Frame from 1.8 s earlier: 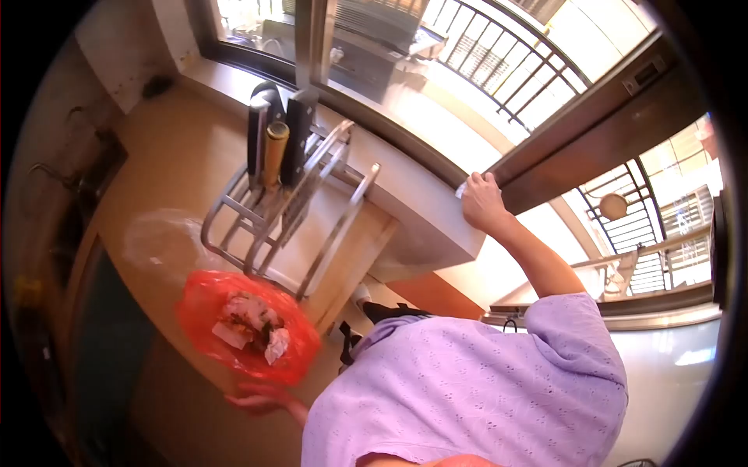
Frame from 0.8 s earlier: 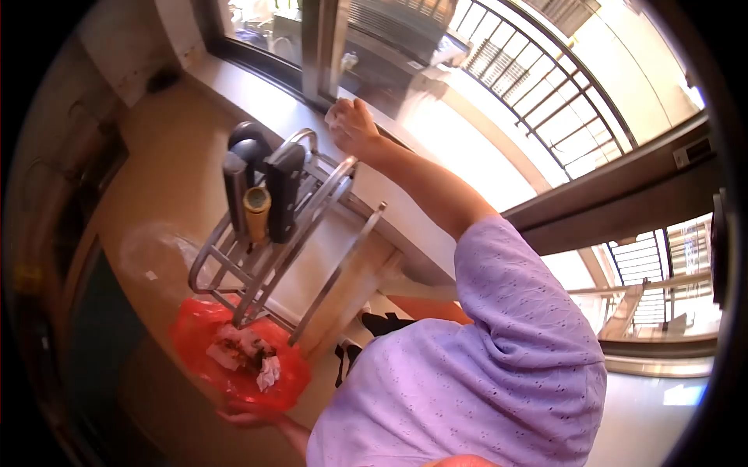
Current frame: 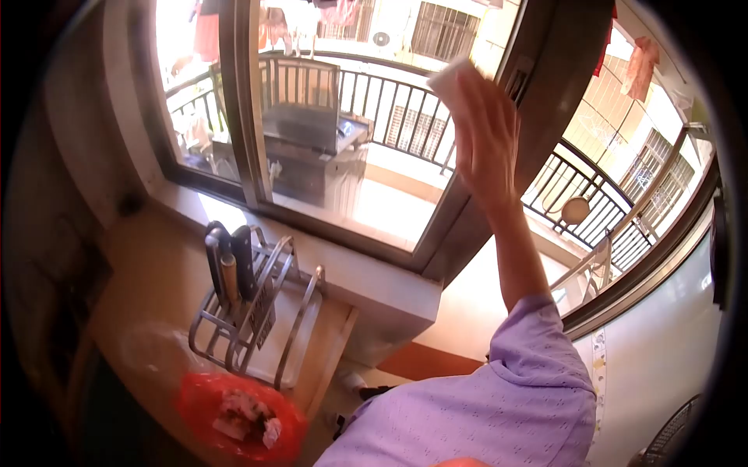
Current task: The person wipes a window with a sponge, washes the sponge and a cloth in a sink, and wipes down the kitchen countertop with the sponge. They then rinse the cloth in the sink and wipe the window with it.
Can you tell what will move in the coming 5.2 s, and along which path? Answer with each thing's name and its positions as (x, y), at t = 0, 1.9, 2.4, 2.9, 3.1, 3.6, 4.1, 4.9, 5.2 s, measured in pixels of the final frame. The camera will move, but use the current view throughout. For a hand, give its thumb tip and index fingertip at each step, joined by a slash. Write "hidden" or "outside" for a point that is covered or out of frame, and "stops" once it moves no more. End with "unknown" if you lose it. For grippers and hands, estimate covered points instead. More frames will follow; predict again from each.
white rectangular sponge: (451, 82) hidden hidden (594, 198) (600, 201) (599, 200) (516, 165) (432, 100) (417, 112)

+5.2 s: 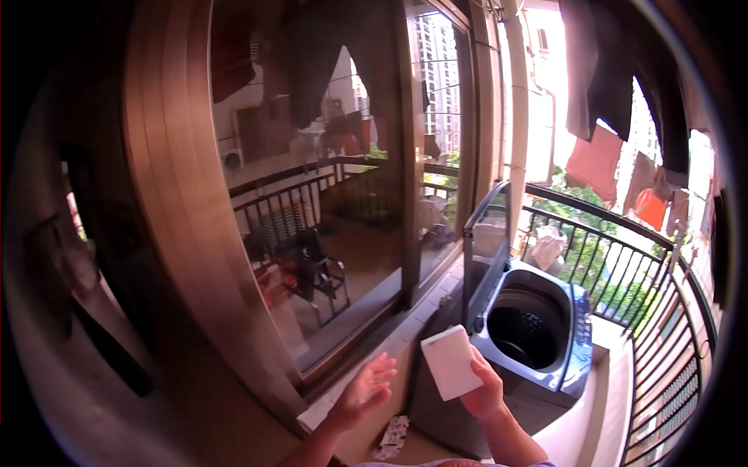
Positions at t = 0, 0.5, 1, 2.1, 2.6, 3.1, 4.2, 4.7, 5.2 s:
white rectangular sponge: (451, 363) (319, 299) (363, 132) (347, 24) (417, 63) (410, 66) (420, 88) (480, 25) outside
washing machine lid: (486, 255) (486, 255) (486, 255) (486, 255) (494, 235) (537, 309) (524, 237) stops
left hand: (385, 392)/(381, 354) (324, 315)/(309, 289) (365, 138)/(356, 117) (362, 18)/(346, 6) (444, 48)/(432, 34) (417, 55)/(412, 46) (426, 83)/(402, 61) (207, 75)/(209, 20) (180, 109)/(173, 52)
right hand: (477, 360)/(453, 343) (374, 266)/(390, 218) (401, 170)/(432, 160) (400, 204)/(413, 185) (466, 224)/(467, 218) (582, 339)/(588, 328) (441, 78)/(419, 75) (493, 12)/(497, 9) outside

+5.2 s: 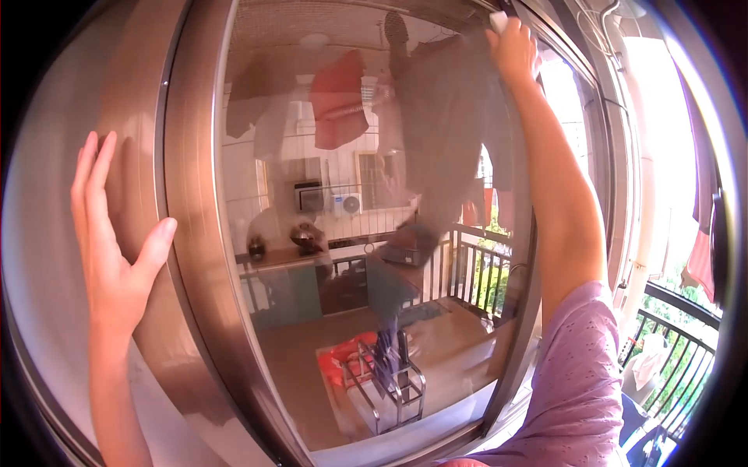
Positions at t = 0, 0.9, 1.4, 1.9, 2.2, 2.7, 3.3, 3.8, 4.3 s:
white rectangular sponge: (499, 23) (502, 36) (514, 71) (516, 86) (518, 96) (505, 48) (529, 197) (515, 325) hidden
left hand: (152, 219)/(114, 134) (136, 218)/(115, 140) (168, 218)/(121, 141) unknown
right hand: (494, 29)/(511, 19) (507, 44)/(515, 38) (522, 81)/(527, 69) (507, 27)/(513, 19) (522, 101)/(520, 82) (513, 59)/(510, 46) (512, 40)/(513, 33) (524, 331)/(522, 316) (565, 21)/(556, 3)

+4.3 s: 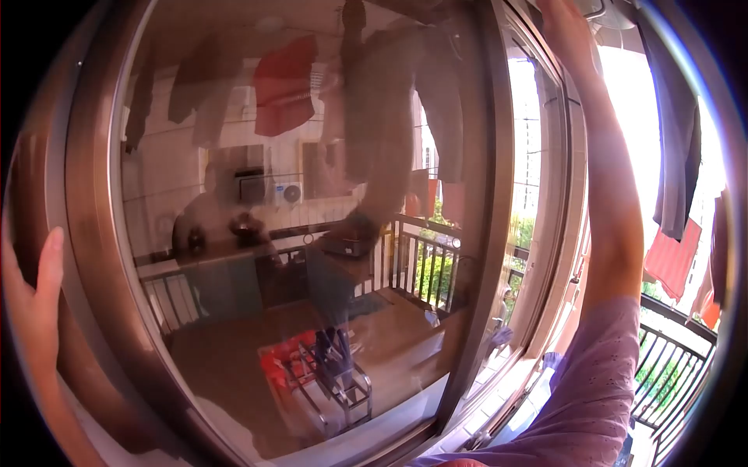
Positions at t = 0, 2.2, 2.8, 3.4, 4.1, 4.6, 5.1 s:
white rectangular sponge: hidden (424, 433) (435, 448) (368, 459) (529, 272) (562, 30) outside
right hand: (546, 13)/outside (449, 424)/(424, 423) (459, 440)/(433, 436) (387, 458)/(377, 434) (508, 299)/(561, 247) (554, 20)/(576, 26) outside/(513, 4)

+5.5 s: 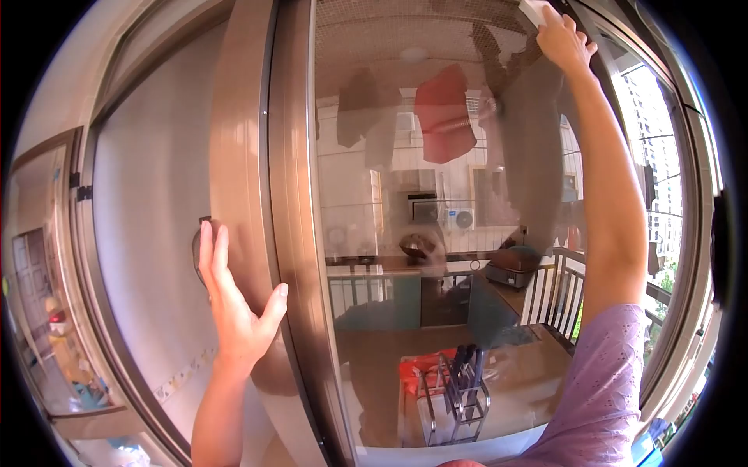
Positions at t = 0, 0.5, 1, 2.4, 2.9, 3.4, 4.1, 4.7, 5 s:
white rectangular sponge: (533, 13) outside outside hidden outside (434, 193) (345, 466) outside outside
right hand: (541, 25)/(551, 13) (548, 6)/outside outside/(563, 1) unknown

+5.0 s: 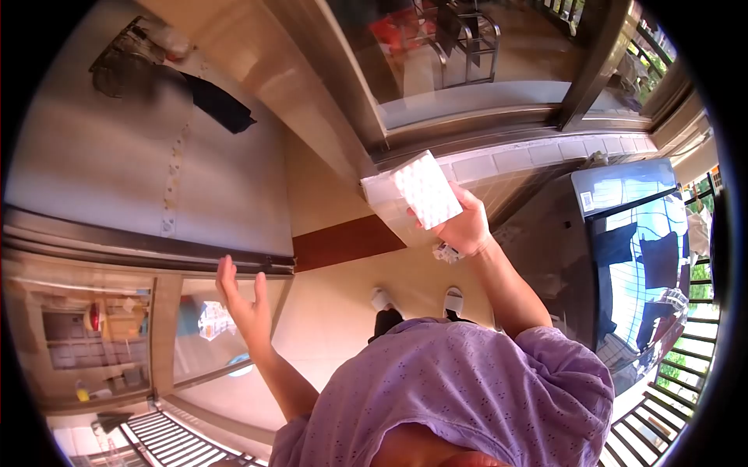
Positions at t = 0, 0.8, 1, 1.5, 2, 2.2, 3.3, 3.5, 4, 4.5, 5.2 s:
white rectangular sponge: (428, 190) (235, 183) (229, 153) (239, 42) outside outside outside outside outside (532, 4) (525, 4)
left hand: (258, 277)/(229, 257) (193, 256)/(185, 244) (200, 231)/(193, 217) (216, 102)/(213, 92) (260, 30)/(260, 27) outside outside outside outside (533, 3)/(536, 5) (527, 4)/(530, 6)
right hand: (455, 184)/(419, 179) (246, 176)/(233, 174) (235, 149)/(233, 144) (242, 51)/(244, 29) outside outside outside outside (568, 11)/(571, 18) (589, 21)/(592, 28) (593, 28)/(594, 33)

